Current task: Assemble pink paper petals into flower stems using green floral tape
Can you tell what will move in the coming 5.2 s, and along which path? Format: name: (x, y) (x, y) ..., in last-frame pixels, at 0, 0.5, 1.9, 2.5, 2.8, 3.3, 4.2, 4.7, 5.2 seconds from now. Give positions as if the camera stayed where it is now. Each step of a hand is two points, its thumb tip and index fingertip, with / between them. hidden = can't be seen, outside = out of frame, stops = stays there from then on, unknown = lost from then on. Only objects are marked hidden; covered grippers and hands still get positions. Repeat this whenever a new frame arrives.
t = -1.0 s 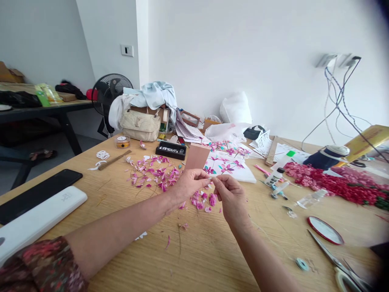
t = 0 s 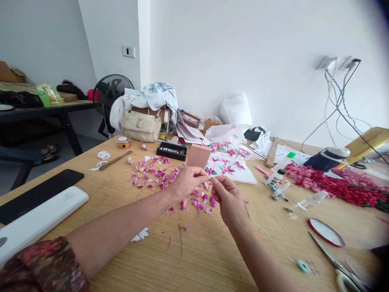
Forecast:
small white petal piece wrapped with teal thread: (210, 179) (205, 184) (223, 202) (214, 194) (214, 188) (212, 195) (212, 195) (210, 185) (210, 183)
left hand: (210, 177)/(209, 182) (205, 177)/(205, 185) (222, 201)/(221, 207) (221, 192)/(217, 196) (215, 188)/(214, 192) (219, 194)/(213, 197) (220, 194)/(214, 197) (217, 183)/(213, 185) (217, 180)/(212, 184)
right hand: (213, 179)/(213, 182) (205, 189)/(205, 195) (226, 193)/(226, 201) (220, 194)/(219, 198) (228, 194)/(226, 190) (230, 197)/(222, 203) (231, 196)/(228, 205) (228, 193)/(224, 196) (220, 187)/(215, 182)

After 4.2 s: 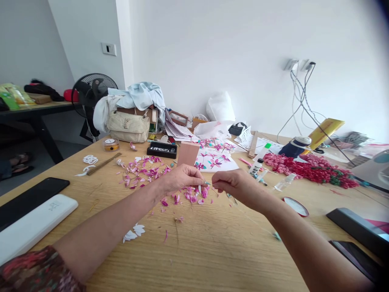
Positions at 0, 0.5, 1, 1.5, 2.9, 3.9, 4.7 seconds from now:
small white petal piece wrapped with teal thread: (202, 186) (200, 177) (200, 176) (199, 175) (213, 189) (202, 175) (205, 179)
left hand: (209, 183)/(204, 187) (206, 174)/(202, 177) (205, 172)/(202, 176) (204, 172)/(201, 175) (211, 190)/(209, 193) (206, 175)/(204, 178) (204, 178)/(204, 184)
right hand: (219, 185)/(216, 193) (216, 182)/(212, 186) (208, 178)/(205, 175) (204, 182)/(201, 187) (217, 173)/(215, 180) (207, 192)/(203, 197) (213, 188)/(208, 195)

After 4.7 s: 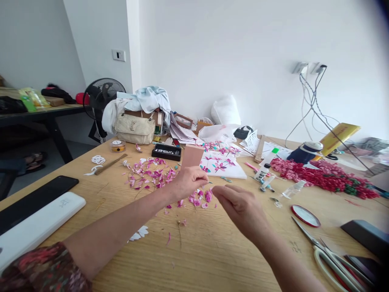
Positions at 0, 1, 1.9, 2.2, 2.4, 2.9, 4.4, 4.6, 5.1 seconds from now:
small white petal piece wrapped with teal thread: (209, 182) (213, 182) (209, 182) (213, 187) (218, 189) (208, 182) (204, 172) (196, 158) (161, 122)
left hand: (208, 182)/(208, 187) (214, 181)/(213, 185) (209, 179)/(210, 183) (211, 187)/(212, 193) (216, 189)/(216, 194) (206, 181)/(207, 188) (202, 168)/(200, 170) (194, 154)/(193, 156) (157, 123)/(161, 119)
right hand: (217, 193)/(212, 199) (216, 186)/(212, 190) (211, 193)/(207, 197) (218, 189)/(214, 195) (220, 180)/(217, 185) (217, 194)/(214, 202) (233, 201)/(233, 208) (234, 206)/(233, 212) (242, 217)/(240, 219)

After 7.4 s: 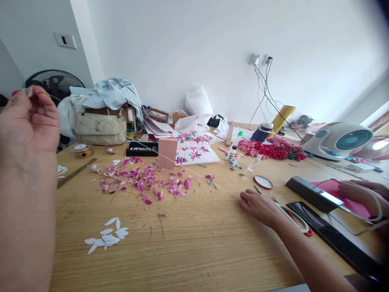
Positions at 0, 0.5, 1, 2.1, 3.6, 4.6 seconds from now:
small white petal piece wrapped with teal thread: (28, 92) (37, 93) (45, 94) (175, 169) (174, 161) (179, 163)
right hand: (241, 200)/(244, 206) (242, 202)/(239, 201) (244, 204)/(242, 200) (181, 166)/(186, 170) (177, 164)/(175, 158) (182, 161)/(184, 164)

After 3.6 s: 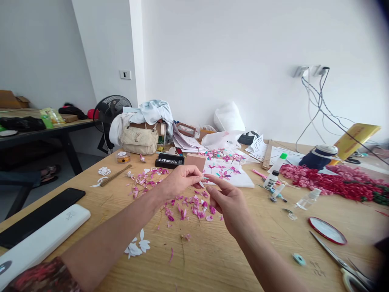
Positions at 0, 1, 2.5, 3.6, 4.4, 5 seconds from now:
small white petal piece wrapped with teal thread: (203, 181) (208, 183) (205, 186) (202, 185) (206, 190) (205, 186)
left hand: (205, 179)/(204, 182) (209, 182)/(208, 185) (205, 182)/(205, 186) (201, 184)/(202, 189) (204, 191)/(204, 197) (204, 184)/(204, 189)
right hand: (206, 184)/(203, 177) (211, 182)/(212, 186) (207, 186)/(206, 191) (212, 200)/(208, 206) (218, 200)/(213, 206) (217, 209)/(211, 214)

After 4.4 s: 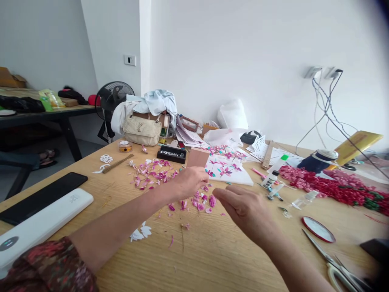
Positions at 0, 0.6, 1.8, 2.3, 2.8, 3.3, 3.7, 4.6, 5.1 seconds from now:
small white petal piece wrapped with teal thread: (209, 183) (209, 179) (215, 185) (223, 199) (215, 192) (214, 186) (220, 201) (214, 186) (213, 188)
left hand: (207, 183)/(207, 190) (208, 177)/(208, 182) (215, 184)/(214, 187) (220, 198)/(219, 201) (214, 191)/(214, 197) (215, 183)/(213, 187) (215, 199)/(215, 203) (213, 183)/(213, 187) (212, 186)/(211, 190)
right hand: (222, 193)/(216, 199) (220, 201)/(213, 206) (220, 193)/(215, 196) (230, 184)/(226, 187) (226, 197)/(218, 200) (218, 197)/(213, 202) (225, 190)/(220, 195) (222, 200)/(219, 208) (221, 202)/(219, 211)

